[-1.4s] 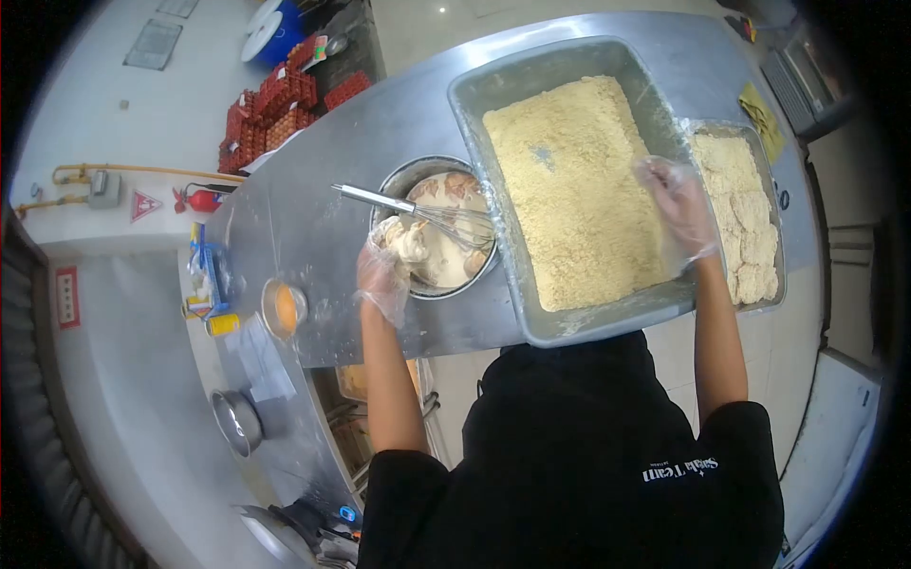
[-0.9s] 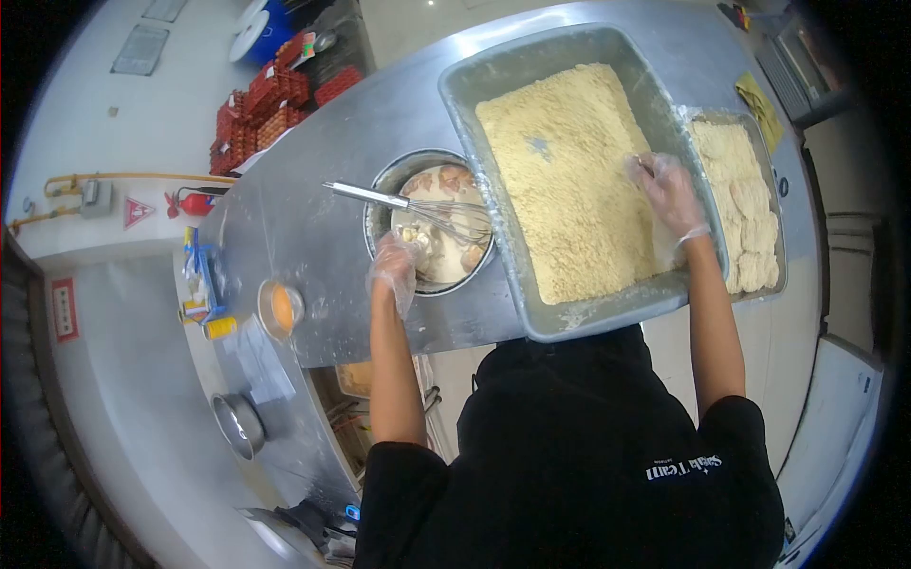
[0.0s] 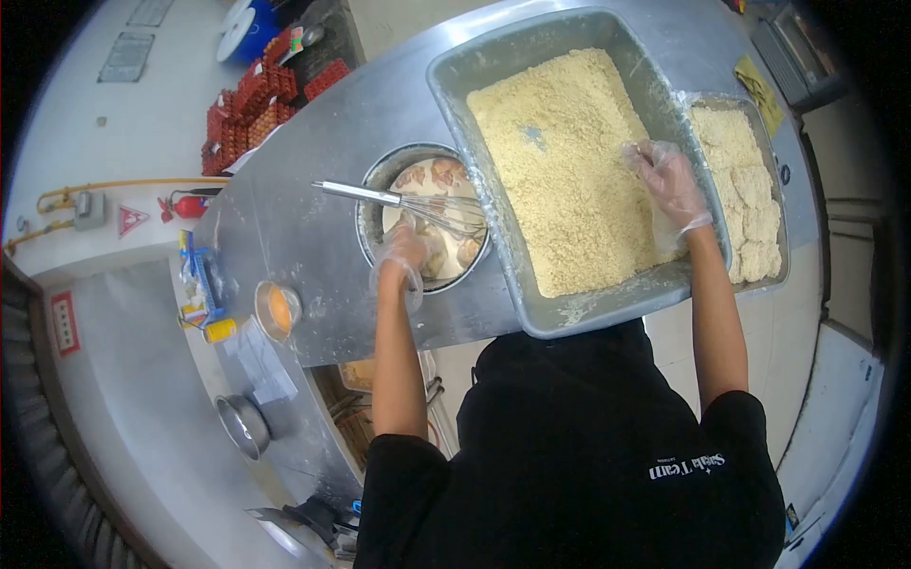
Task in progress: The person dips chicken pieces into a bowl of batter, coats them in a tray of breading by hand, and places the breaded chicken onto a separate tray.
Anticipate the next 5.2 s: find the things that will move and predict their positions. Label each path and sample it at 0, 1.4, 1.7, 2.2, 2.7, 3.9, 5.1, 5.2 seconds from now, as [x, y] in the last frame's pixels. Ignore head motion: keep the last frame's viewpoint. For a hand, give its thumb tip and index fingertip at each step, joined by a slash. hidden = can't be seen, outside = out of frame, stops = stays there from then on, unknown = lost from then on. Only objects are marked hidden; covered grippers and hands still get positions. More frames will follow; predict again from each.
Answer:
battered chicken piece: [428, 249] [419, 247] [431, 251] [392, 220] [412, 239] [390, 236] [580, 210] [572, 205]
left hand: [438, 238]/[419, 219] [418, 239]/[408, 222] [430, 240]/[419, 229] [402, 227]/[400, 207] [415, 234]/[404, 220] [385, 225]/[389, 216] [587, 186]/[581, 179] [582, 179]/[577, 173]
right hand: [629, 154]/[638, 158] [626, 160]/[632, 152] [625, 160]/[632, 153] [626, 158]/[634, 152] [628, 160]/[636, 154] [579, 272]/[560, 245] [690, 146]/[685, 138] [684, 153]/[679, 147]

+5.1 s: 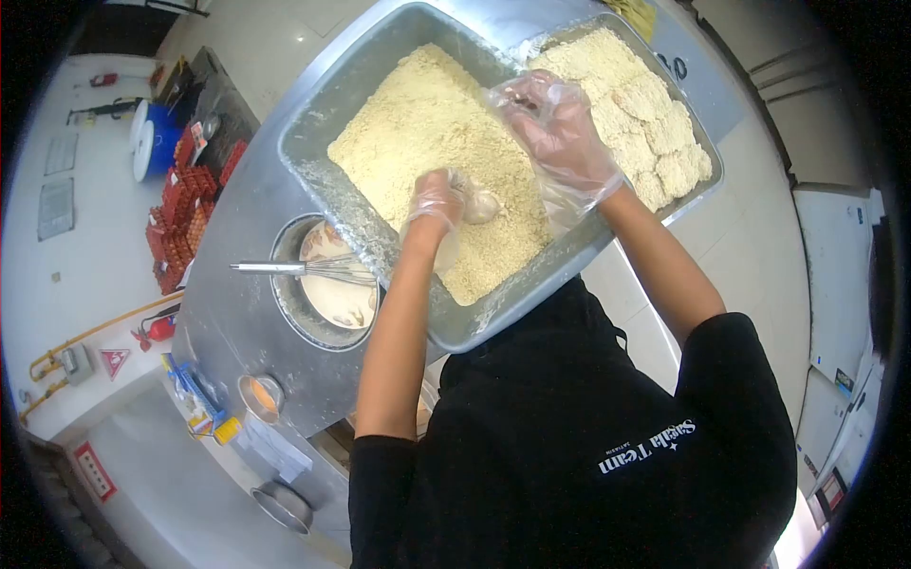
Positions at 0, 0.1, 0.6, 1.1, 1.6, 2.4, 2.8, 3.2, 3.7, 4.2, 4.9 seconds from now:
battered chicken piece: [477, 205] [470, 202] [464, 191] stops
left hand: [458, 186]/[451, 182] [455, 179]/[449, 176] [313, 216]/[308, 205] [329, 301]/[320, 293] [323, 304]/[317, 297] [322, 306]/[312, 300] [322, 302]/[313, 299] [340, 301]/[322, 293] [330, 296]/[323, 296] [305, 269]/[320, 265] [321, 272]/[324, 272]
right hand: [500, 109]/[497, 101] [500, 118]/[499, 113] [441, 262]/[460, 257] [415, 210]/[420, 202] [421, 204]/[407, 173] [444, 253]/[434, 222] [471, 292]/[476, 281] [437, 226]/[422, 211] [392, 216]/[384, 181] [371, 226]/[388, 231] [320, 277]/[304, 299]

